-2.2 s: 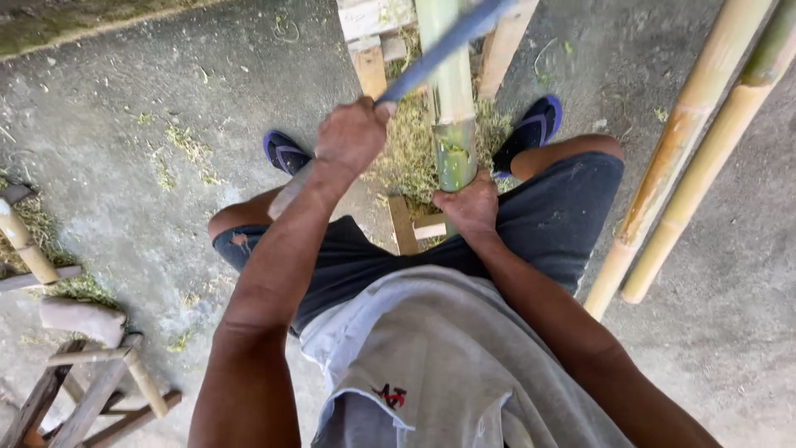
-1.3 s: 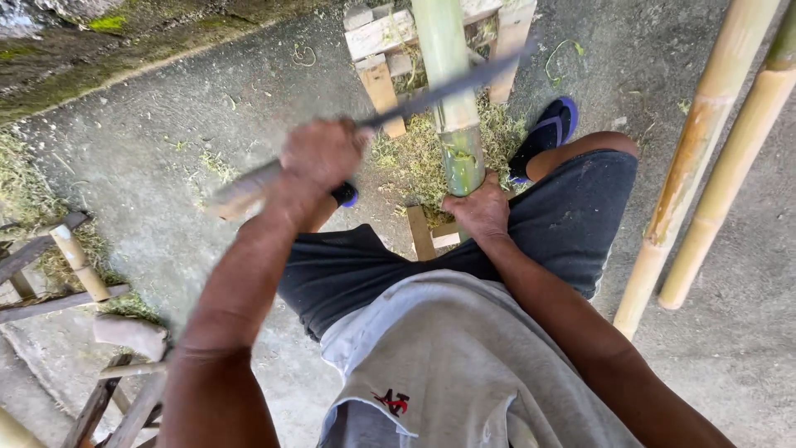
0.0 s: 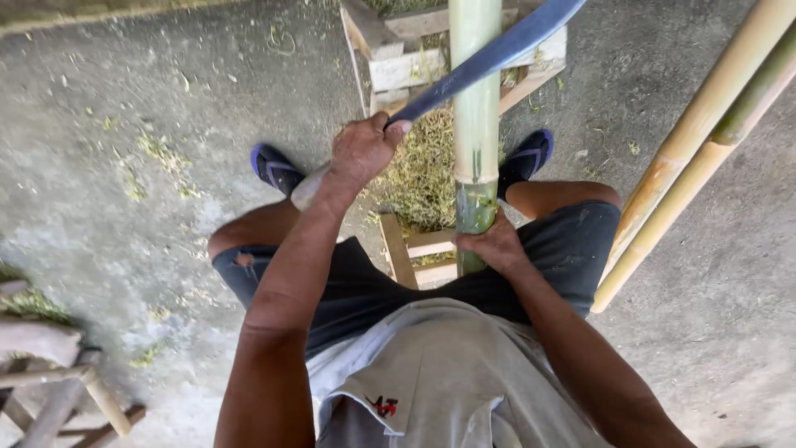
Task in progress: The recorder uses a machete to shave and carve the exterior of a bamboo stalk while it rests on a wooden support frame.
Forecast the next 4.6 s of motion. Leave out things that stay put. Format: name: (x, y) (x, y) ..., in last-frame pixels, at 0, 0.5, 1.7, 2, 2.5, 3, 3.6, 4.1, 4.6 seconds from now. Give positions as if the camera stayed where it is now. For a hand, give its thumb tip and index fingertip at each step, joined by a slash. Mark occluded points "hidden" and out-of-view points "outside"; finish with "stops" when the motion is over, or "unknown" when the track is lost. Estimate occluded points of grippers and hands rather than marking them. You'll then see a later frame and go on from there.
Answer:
machete with wooden handle: (435, 95) (441, 110) (433, 128) (435, 164) (438, 160) (434, 171) (426, 137) (424, 157) (434, 167)
partly shaved green bamboo stalk: (476, 131) (478, 178) stops
left hand: (408, 119)/(391, 133) (425, 131)/(399, 139) (414, 148)/(387, 156) (417, 173)/(390, 183) (424, 186)/(402, 181) (410, 199)/(380, 180) (389, 166)/(367, 173) (391, 178)/(367, 183) (399, 197)/(377, 204)
right hand: (463, 233)/(483, 199) (546, 84)/(565, 43) (518, 117)/(544, 100) (522, 145)/(553, 119) (534, 144)/(561, 124) (537, 157)/(566, 134) (509, 111)/(550, 86) (516, 128)/(541, 111) (528, 145)/(561, 115)

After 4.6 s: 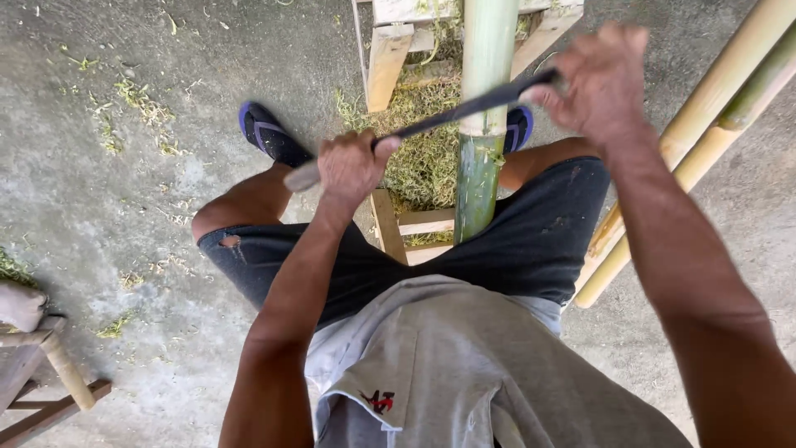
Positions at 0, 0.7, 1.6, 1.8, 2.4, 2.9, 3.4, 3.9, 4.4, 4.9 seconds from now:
machete with wooden handle: (433, 121) (437, 93) (440, 104) (442, 84) (441, 107) (442, 88) (441, 133) (439, 110) (435, 83) (433, 68)
left hand: (395, 149)/(369, 160) (404, 123)/(376, 141) (416, 120)/(387, 133) (414, 112)/(386, 126) (414, 125)/(389, 138) (412, 111)/(389, 129) (414, 132)/(390, 150) (412, 123)/(388, 141) (413, 107)/(382, 127) (414, 91)/(383, 112)
right hand: (531, 100)/(564, 74) (537, 71)/(570, 57) (536, 84)/(570, 52) (546, 76)/(579, 44) (534, 93)/(565, 60) (542, 84)/(574, 52) (531, 119)/(571, 100) (527, 97)/(569, 70) (527, 84)/(566, 68) (539, 80)/(568, 64)

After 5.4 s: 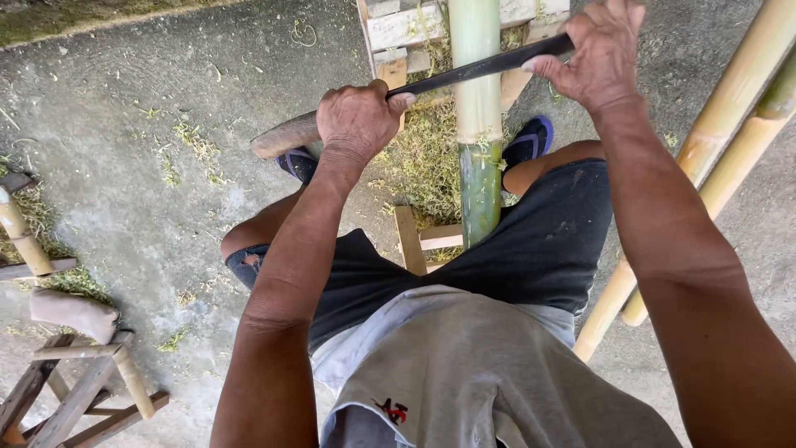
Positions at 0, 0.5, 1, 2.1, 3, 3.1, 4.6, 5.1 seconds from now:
machete with wooden handle: (430, 83) (437, 142) (432, 102) (430, 94) (426, 92) (444, 117) (466, 152) (473, 127)
left hand: (414, 95)/(379, 112) (419, 151)/(388, 164) (414, 109)/(382, 128) (408, 114)/(382, 124) (410, 125)/(390, 137) (412, 127)/(394, 145) (436, 160)/(408, 168) (431, 136)/(417, 147)
right hand: (539, 71)/(567, 52) (535, 131)/(566, 119) (537, 93)/(573, 84) (537, 79)/(569, 47) (581, 158)/(619, 131) (602, 185)/(628, 178) (616, 169)/(626, 162) (621, 165)/(625, 161)

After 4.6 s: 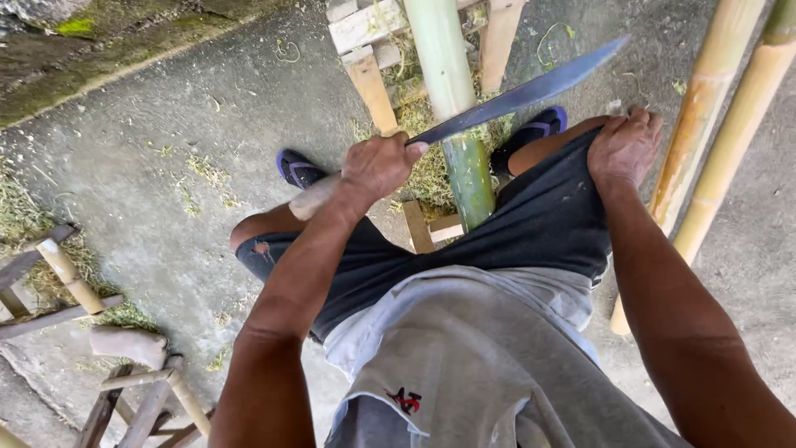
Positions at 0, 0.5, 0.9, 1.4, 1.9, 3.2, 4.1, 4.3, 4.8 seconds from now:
machete with wooden handle: (454, 124) (457, 99) (461, 100) (455, 117) (421, 95) (310, 113) (337, 90) (326, 77) (240, 110)
partly shaved green bamboo stalk: (453, 100) (453, 100) (453, 100) (453, 100) (453, 100) (439, 49) (427, 51) (420, 77) (434, 114)
left hand: (423, 137)/(400, 152) (414, 114)/(407, 130) (430, 133)/(408, 148) (425, 126)/(404, 147) (409, 124)/(394, 142) (338, 139)/(343, 160) (366, 132)/(367, 148) (363, 122)/(369, 131) (290, 160)/(295, 175)
right hand: (621, 116)/(632, 107) (625, 111)/(632, 107) (622, 111)/(630, 107) (624, 113)/(632, 108) (624, 119)/(632, 111) (450, 109)/(444, 99) (426, 176)/(469, 138) (425, 205)/(460, 178) (424, 203)/(456, 182)

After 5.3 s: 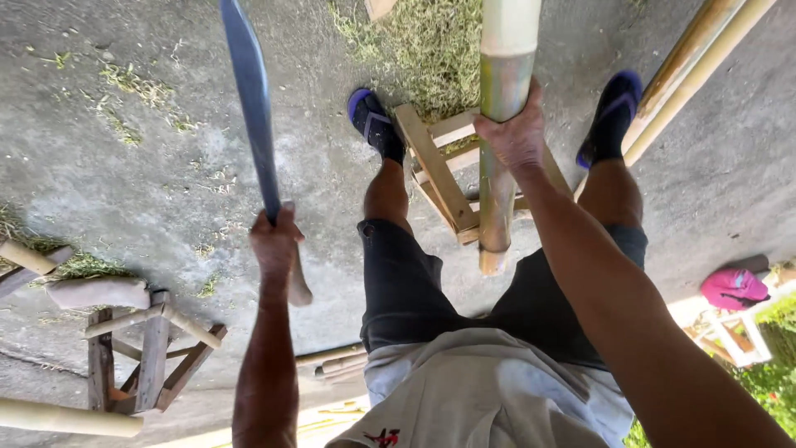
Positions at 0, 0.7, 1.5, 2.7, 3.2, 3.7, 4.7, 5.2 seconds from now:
machete with wooden handle: (264, 168) (343, 268) (291, 242) (341, 294) (341, 292) (363, 292) (603, 406) (589, 359)
partly shaved green bamboo stalk: (507, 68) (492, 79) (484, 53) (493, 65) (489, 11) outside (624, 380) (612, 314)
left hand: (287, 208)/(291, 220) (360, 287)/(361, 298) (302, 274)/(298, 282) (352, 315)/(346, 325) (351, 311)/(347, 319) (373, 313)/(373, 321) (583, 438)/(528, 394) (575, 386)/(508, 359)
right hand: (478, 114)/(524, 73) (474, 106)/(522, 64) (497, 218)/(538, 188) (490, 211)/(538, 176) (496, 213)/(525, 183) (535, 272)/(544, 234) (605, 445)/(578, 394) (591, 447)/(596, 380)

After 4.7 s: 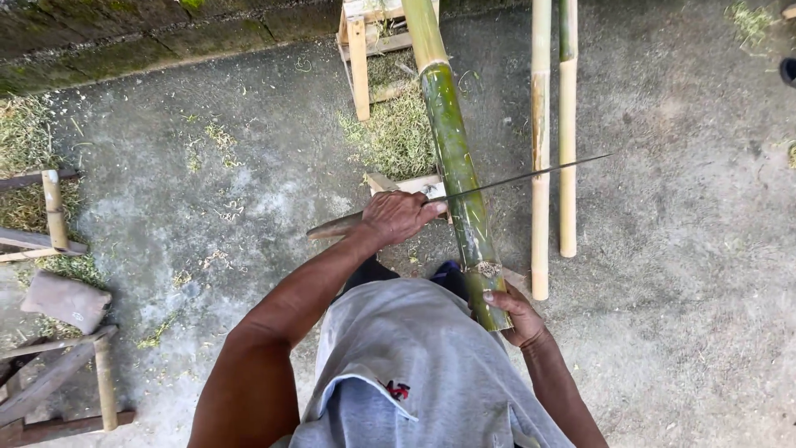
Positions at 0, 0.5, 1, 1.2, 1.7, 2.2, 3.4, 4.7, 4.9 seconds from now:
machete with wooden handle: (458, 194) (455, 182) (442, 117) (441, 84) (427, 113) (443, 126) (438, 111) (452, 146) (444, 114)
partly shaved green bamboo stalk: (448, 131) (455, 134) (461, 144) (464, 142) (460, 132) (459, 141) (460, 152) (457, 139) (465, 152)
left hand: (441, 205)/(418, 213) (443, 190)/(410, 198) (433, 118)/(397, 128) (431, 95)/(401, 115) (423, 121)/(396, 147) (436, 131)/(402, 155) (426, 115)/(399, 138) (443, 146)/(405, 160) (438, 117)/(404, 140)
right hand: (488, 295)/(475, 279) (485, 322)/(499, 287) (487, 328)/(509, 295) (485, 323)/(508, 298) (491, 319)/(497, 291) (484, 322)/(514, 297) (484, 331)/(507, 304) (503, 326)/(501, 307) (506, 328)/(507, 305)

